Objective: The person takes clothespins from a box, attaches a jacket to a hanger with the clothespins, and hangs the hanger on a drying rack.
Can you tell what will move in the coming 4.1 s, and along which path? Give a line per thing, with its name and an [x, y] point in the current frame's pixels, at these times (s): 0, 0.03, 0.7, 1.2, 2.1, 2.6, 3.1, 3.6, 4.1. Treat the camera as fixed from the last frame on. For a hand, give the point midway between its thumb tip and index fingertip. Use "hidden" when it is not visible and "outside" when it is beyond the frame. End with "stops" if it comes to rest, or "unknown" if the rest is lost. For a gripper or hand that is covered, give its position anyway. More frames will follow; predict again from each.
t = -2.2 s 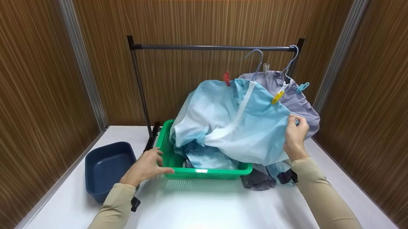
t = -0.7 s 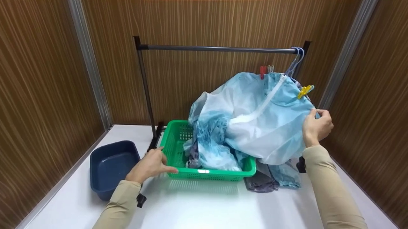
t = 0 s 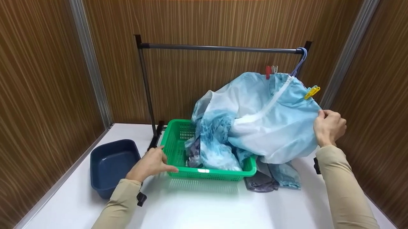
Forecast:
purple-grey jacket: [260, 181] [260, 181] [260, 181] [260, 181] [260, 181] [260, 181] [260, 181] [267, 178] [207, 156]
right hand: [324, 109] [324, 109] [306, 111] [266, 121] [212, 134] [200, 153] [203, 157] [204, 157] [213, 143]

